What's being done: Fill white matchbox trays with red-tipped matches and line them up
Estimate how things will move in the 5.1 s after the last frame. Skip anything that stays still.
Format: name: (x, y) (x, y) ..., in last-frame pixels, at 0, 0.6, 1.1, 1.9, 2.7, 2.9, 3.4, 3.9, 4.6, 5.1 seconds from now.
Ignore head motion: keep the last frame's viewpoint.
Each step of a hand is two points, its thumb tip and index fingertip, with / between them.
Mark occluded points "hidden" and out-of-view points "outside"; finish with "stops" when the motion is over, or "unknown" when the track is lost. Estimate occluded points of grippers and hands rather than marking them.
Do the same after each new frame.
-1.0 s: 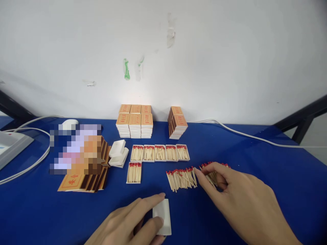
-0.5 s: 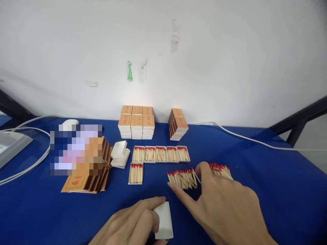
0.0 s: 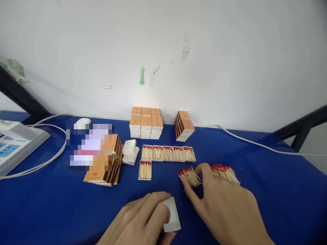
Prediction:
white matchbox tray: (171, 214) (170, 210) (168, 219) (168, 212) (170, 208) stops
bunch of red-tipped matches: (190, 178) (188, 176) (182, 182) (180, 184) (171, 206) (170, 208) stops
left hand: (165, 220)/(162, 230) (175, 217)/(173, 209) (178, 243)/(168, 195) (159, 220)/(168, 199) (165, 215)/(165, 205) (164, 214)/(165, 206) (166, 213)/(165, 207) unknown
right hand: (189, 177)/(201, 183) (187, 177)/(191, 177) (182, 185)/(186, 183) (180, 185)/(181, 186) (169, 207)/(174, 207) (172, 211)/(176, 205) (177, 200)/(179, 204) (184, 178)/(179, 169) (180, 186)/(179, 183) (184, 179)/(184, 185)

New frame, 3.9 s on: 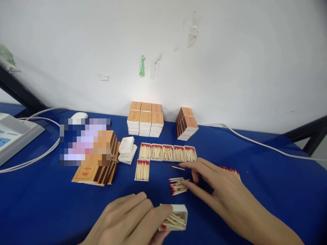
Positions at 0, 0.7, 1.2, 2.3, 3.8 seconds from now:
small bunch of red-tipped matches: (178, 186) (180, 186) (182, 184) (172, 207) hidden
right hand: (185, 180)/(180, 170) (180, 188)/(179, 184) (184, 181)/(184, 187) (178, 204)/(179, 209) (184, 177)/(183, 182)

